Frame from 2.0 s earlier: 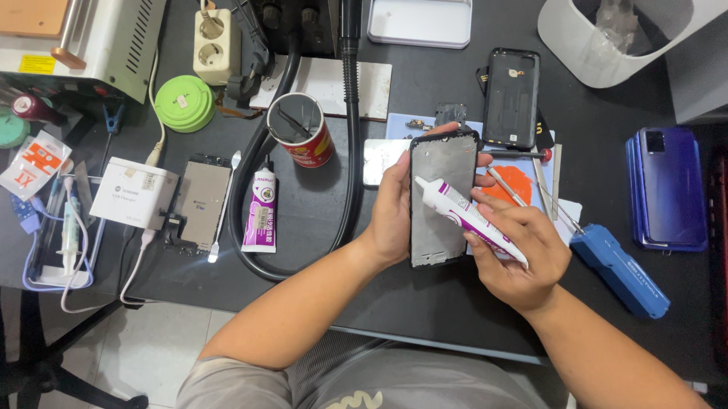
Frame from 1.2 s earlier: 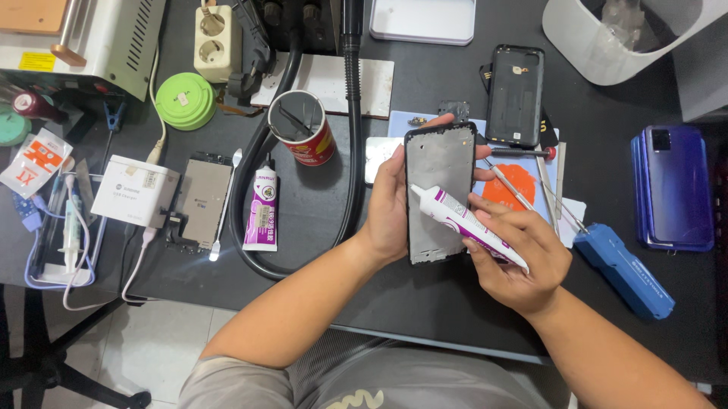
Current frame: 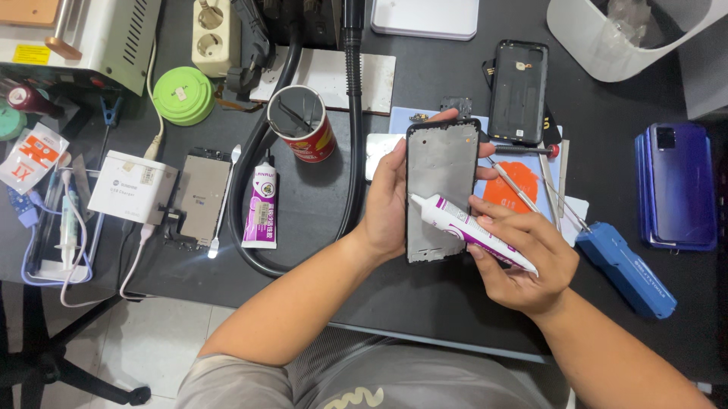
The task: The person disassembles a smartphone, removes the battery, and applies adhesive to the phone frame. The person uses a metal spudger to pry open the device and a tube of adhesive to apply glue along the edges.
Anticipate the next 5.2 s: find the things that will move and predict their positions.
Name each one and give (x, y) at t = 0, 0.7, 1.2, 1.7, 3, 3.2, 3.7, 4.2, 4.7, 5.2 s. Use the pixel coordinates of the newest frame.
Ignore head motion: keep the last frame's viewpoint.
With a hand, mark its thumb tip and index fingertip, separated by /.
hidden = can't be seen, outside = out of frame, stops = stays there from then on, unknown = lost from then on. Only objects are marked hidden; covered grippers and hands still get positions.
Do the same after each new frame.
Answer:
white and purple adhesive tube: (474, 232) (475, 238) (477, 241) (478, 244) (478, 251) (477, 252) (476, 253) (476, 255) stops
right hand: (469, 236)/(482, 218) (475, 243)/(487, 225) (477, 246)/(488, 230) (476, 249)/(488, 233) (476, 253)/(484, 239) (477, 253)/(485, 241) (476, 254)/(482, 242) (474, 255)/(482, 245) stops

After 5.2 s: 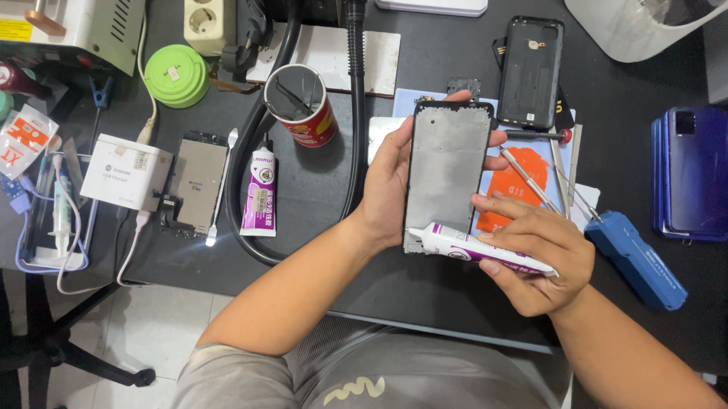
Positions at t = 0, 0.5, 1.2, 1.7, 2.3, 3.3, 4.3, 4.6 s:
black phone frame with gray metal plate: (447, 177) (440, 174) (422, 143) (434, 154) stops
white and purple adhesive tube: (481, 251) (493, 245) (523, 188) (484, 208) (479, 209) (479, 213) (477, 216) (476, 218)
left hand: (408, 114)/(468, 100) (400, 111)/(459, 94) (377, 94)/(446, 81) (397, 105)/(466, 104) stops
right hand: (481, 251)/(487, 239) (494, 249)/(503, 230) (521, 199)/(518, 171) (487, 215)/(484, 192) (485, 217)/(478, 196) (485, 218)/(477, 200) (482, 221)/(476, 206) (481, 222)/(474, 205)

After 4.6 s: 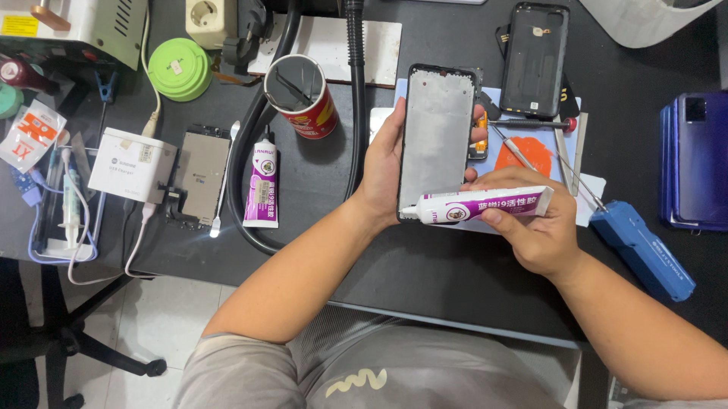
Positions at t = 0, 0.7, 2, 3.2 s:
white and purple adhesive tube: (478, 206) (479, 209) (485, 207) (523, 182)
right hand: (483, 210)/(476, 193) (483, 215)/(477, 198) (490, 211)/(480, 196) (540, 188)/(520, 177)

